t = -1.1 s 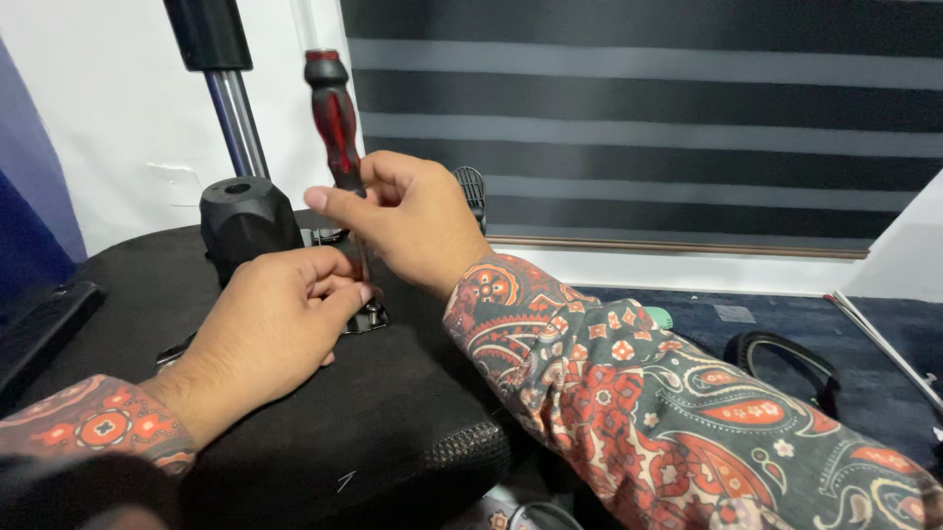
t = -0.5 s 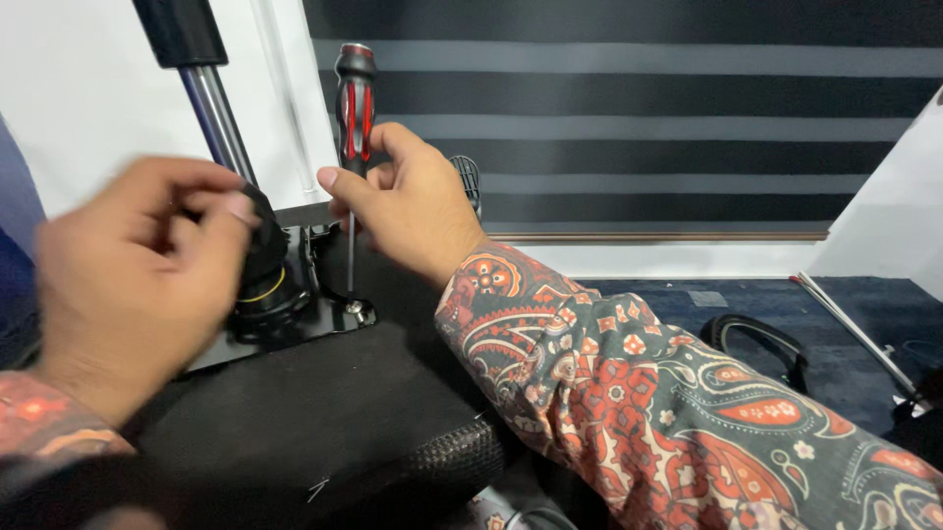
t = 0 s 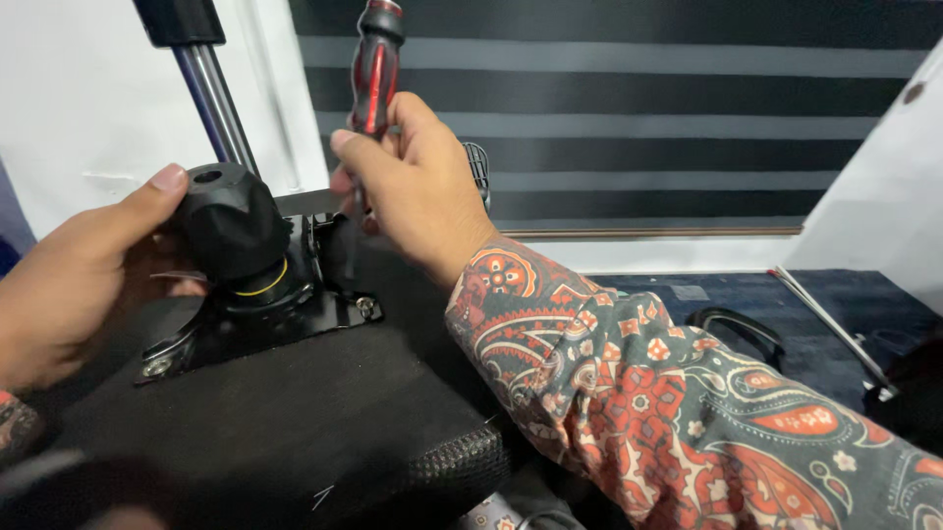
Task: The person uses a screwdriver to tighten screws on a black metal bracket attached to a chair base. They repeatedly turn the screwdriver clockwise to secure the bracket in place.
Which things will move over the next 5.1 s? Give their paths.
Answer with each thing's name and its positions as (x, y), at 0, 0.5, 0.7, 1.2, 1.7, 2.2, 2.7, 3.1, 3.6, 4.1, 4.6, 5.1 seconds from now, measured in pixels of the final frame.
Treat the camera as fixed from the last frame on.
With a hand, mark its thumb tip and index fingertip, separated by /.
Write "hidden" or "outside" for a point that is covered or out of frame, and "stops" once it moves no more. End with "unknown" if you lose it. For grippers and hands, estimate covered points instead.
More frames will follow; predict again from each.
red and black screwdriver: (368, 125) (442, 154) (443, 154) (447, 173) (433, 162) (402, 162) (369, 151) (379, 158) (379, 163) (367, 168) stops
small metal screw: (364, 306) (364, 306) (364, 306) (364, 306) (364, 306) (394, 306) (383, 302) (391, 305) stops
left hand: (169, 182)/(226, 229) (293, 232)/(288, 243) (296, 228)/(297, 243) (291, 230)/(288, 242) (293, 218)/(267, 219) (398, 318)/(392, 299) (372, 312)/(376, 292) (380, 312)/(379, 299) (384, 311)/(378, 299) (396, 294)/(385, 285) (384, 291)/(371, 294) (386, 284)/(379, 291)
right hand: (342, 137)/(355, 137) (415, 150)/(422, 144) (418, 151)/(427, 145) (424, 159)/(435, 158) (406, 156)/(419, 151) (367, 168)/(375, 152) (336, 169)/(374, 184) (352, 179)/(381, 141) (357, 184)/(365, 145) (331, 200)/(363, 195) (324, 204)/(399, 201) (328, 191)/(372, 200)

